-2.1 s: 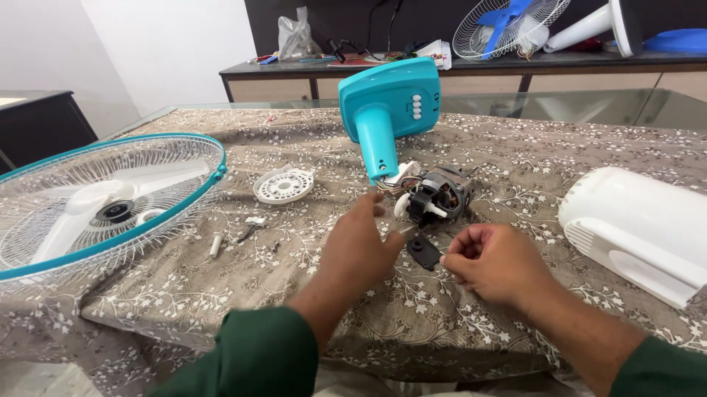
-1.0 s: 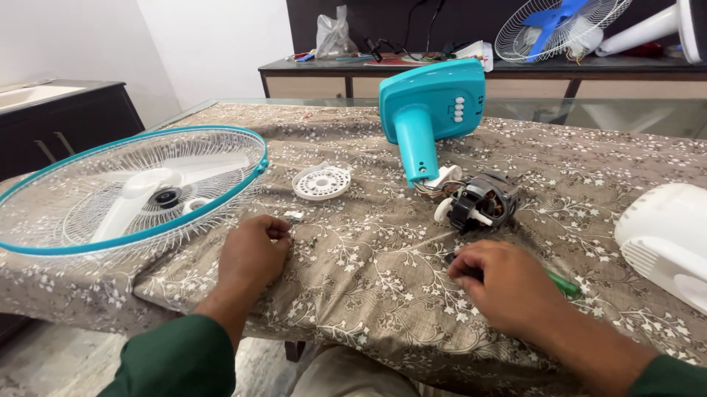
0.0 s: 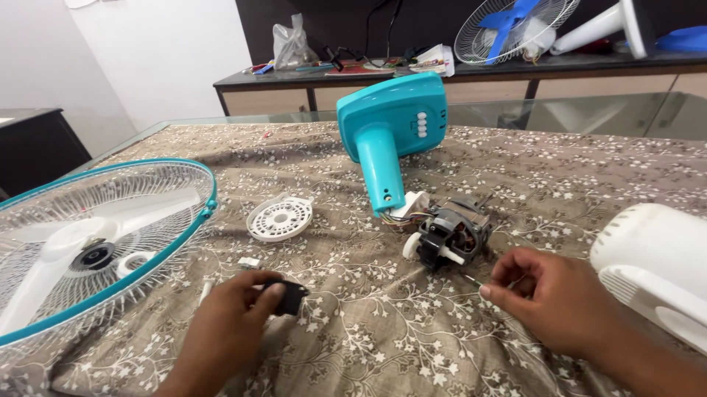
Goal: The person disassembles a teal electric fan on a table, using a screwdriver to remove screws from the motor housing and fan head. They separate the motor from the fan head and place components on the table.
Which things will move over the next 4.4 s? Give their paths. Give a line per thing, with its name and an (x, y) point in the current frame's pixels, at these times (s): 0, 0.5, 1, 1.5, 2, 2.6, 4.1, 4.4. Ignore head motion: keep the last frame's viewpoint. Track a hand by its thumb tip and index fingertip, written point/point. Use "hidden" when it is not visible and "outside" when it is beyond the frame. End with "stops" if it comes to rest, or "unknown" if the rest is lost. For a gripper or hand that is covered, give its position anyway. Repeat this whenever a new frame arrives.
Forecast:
black plastic gearbox cover: (287, 297) (235, 313) (229, 317) stops
white plastic gear shaft: (450, 255) (450, 255) (450, 255) (442, 251) (458, 272) (390, 307) (188, 319) (189, 317)
left hand: (281, 289)/(278, 285) (228, 301)/(223, 297) (379, 282)/(361, 253) (432, 269)/(413, 233) (436, 275)/(406, 221) (372, 312)/(375, 294) (179, 341)/(165, 329) (272, 301)/(262, 287)
right hand: (480, 290)/(499, 286) (474, 312)/(491, 306) (457, 281)/(473, 275) (443, 259)/(442, 269) (468, 284)/(479, 295) (415, 322)/(405, 311) (376, 348)/(383, 325) (439, 302)/(446, 297)

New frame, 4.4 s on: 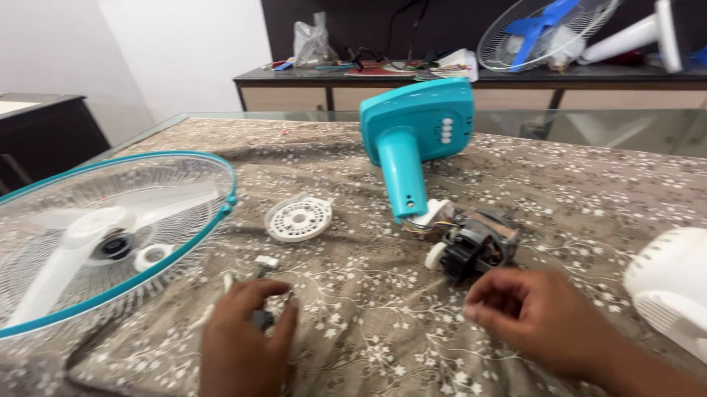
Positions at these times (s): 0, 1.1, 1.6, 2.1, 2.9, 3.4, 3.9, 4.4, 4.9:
metal fan motor: (478, 247) (450, 246) (381, 255) (378, 254) (378, 254) (381, 257) stops
left hand: (296, 306)/(285, 290) (418, 258)/(415, 229) (340, 253)/(346, 222) (320, 259)/(311, 239) (310, 216)/(322, 229) (345, 229)/(335, 240) (351, 243)/(339, 261) (351, 233)/(352, 271) (357, 232)/(357, 274)
right hand: (469, 316)/(475, 311) (443, 266)/(473, 248) (398, 309)/(419, 258) (480, 307)/(488, 281) (497, 322)/(512, 310) (496, 322)/(511, 308) (496, 322)/(509, 311) (511, 334)/(511, 315) (502, 272)/(501, 240)

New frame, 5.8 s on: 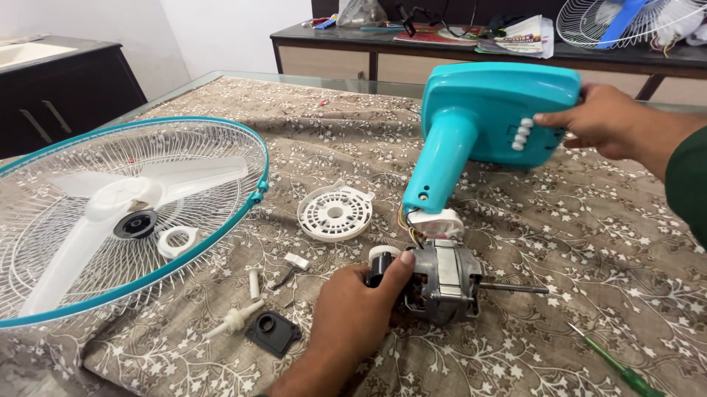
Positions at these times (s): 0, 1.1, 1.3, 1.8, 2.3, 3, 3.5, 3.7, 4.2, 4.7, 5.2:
teal fan base with stand: (484, 121) (652, 109) (705, 126) outside outside outside outside outside outside outside outside
metal fan motor: (439, 283) (454, 270) (487, 245) (561, 160) (488, 242) (474, 281) (464, 276) (461, 277) (471, 272) (472, 233) (454, 229)
left hand: (409, 259)/(394, 303) (430, 216)/(414, 223) (473, 180)/(439, 186) (558, 197)/(539, 123) (473, 271)/(487, 221) (456, 301)/(468, 259) (474, 262)/(393, 225) (476, 258)/(391, 238) (474, 266)/(410, 219) (452, 250)/(440, 157) (444, 217)/(425, 170)
right hand: (537, 121)/(551, 104) outside outside outside outside outside outside outside outside outside outside

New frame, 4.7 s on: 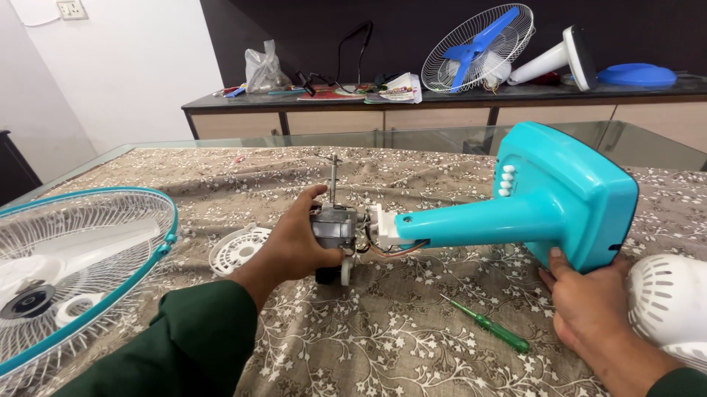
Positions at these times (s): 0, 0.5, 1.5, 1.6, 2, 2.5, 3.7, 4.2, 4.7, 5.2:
teal fan base with stand: (547, 207) (535, 206) (535, 198) stops
metal fan motor: (334, 236) (333, 238) (319, 240) stops
green screwdriver: (489, 325) (489, 325) (489, 325) (489, 325) (446, 342) (419, 243) (395, 190) (392, 196) (399, 203) (402, 202)
left hand: (340, 258)/(322, 187) (336, 235)/(320, 200) (305, 291)/(295, 285) (313, 297)/(309, 291) (384, 322)/(383, 288) (419, 275)/(423, 269) (395, 176)/(411, 162) (402, 182)/(405, 172) (406, 174)/(420, 160) (417, 179)/(419, 174)
right hand: (552, 252)/(586, 235) (545, 252)/(606, 244) (483, 314)/(491, 300) (484, 312)/(494, 291) (455, 357)/(457, 340) (430, 248)/(421, 243) (401, 198)/(393, 188) (401, 206)/(393, 200) (405, 208)/(394, 202) (407, 213)/(398, 209)

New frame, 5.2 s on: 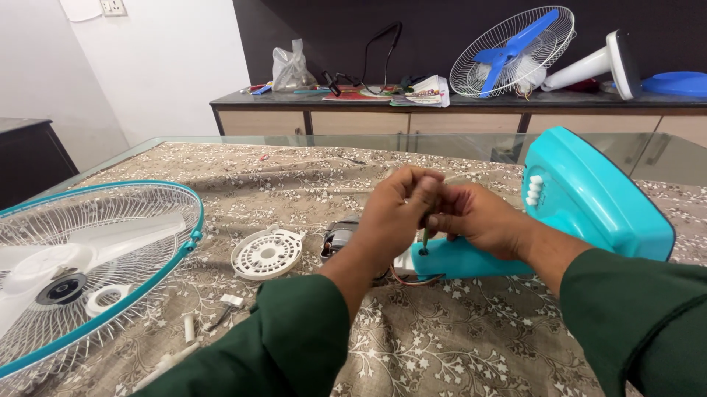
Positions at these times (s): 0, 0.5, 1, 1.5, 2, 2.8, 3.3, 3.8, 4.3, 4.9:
green screwdriver: (425, 215) (425, 217) (426, 219) (428, 219) (439, 210) (433, 198) (470, 183) (437, 233) (424, 241) (461, 273)
long metal bolt: (423, 251) (423, 251) (423, 251) (423, 251) (423, 251) (423, 251) (423, 251) hidden hidden (439, 290)
left hand: (441, 190)/(443, 185) (441, 197)/(437, 181) (443, 197)/(444, 178) (457, 212)/(423, 200) (443, 198)/(412, 209) (409, 271)/(414, 263) (427, 266)/(447, 270) (410, 253)/(445, 263) (414, 257)/(447, 264) (427, 269)/(460, 286)
right hand: (428, 224)/(419, 219) (429, 229)/(422, 221) (429, 228)/(420, 218) (431, 233)/(423, 223) (431, 232)/(427, 224) (428, 216)/(437, 157) (457, 198)/(472, 148) (426, 252)/(432, 232) (421, 247)/(429, 234) (446, 275)/(451, 272)

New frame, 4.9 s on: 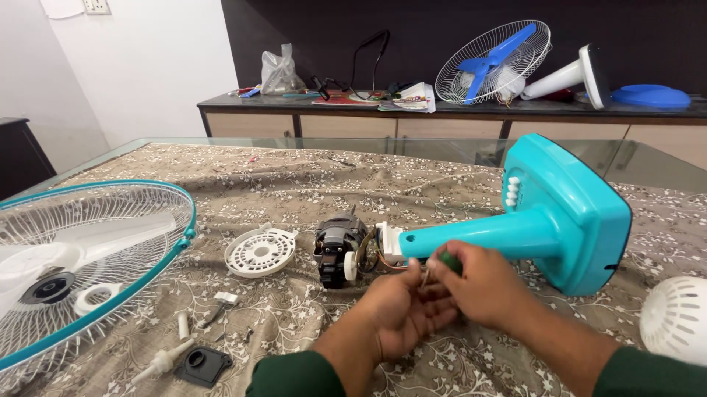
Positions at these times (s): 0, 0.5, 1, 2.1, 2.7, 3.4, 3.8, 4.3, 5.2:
green screwdriver: (445, 262) (380, 340) (380, 353) (391, 340) stops
long metal bolt: (425, 278) hidden hidden (242, 305) stops
left hand: (415, 261)/(445, 276) (292, 311)/(289, 306) (268, 312)/(254, 291) (354, 287)/(328, 232) (348, 291)/(327, 232) (338, 283)/(310, 237) (381, 322)/(386, 304) (281, 298)/(282, 289) (379, 266)/(320, 206)
right hand: (431, 265)/(437, 263) (361, 347)/(367, 324) (352, 359)/(365, 315) (360, 206)/(380, 230) (365, 199)/(386, 221) (363, 232)/(371, 245) (374, 313)/(384, 329) (401, 354)/(408, 326) (438, 298)/(438, 296)

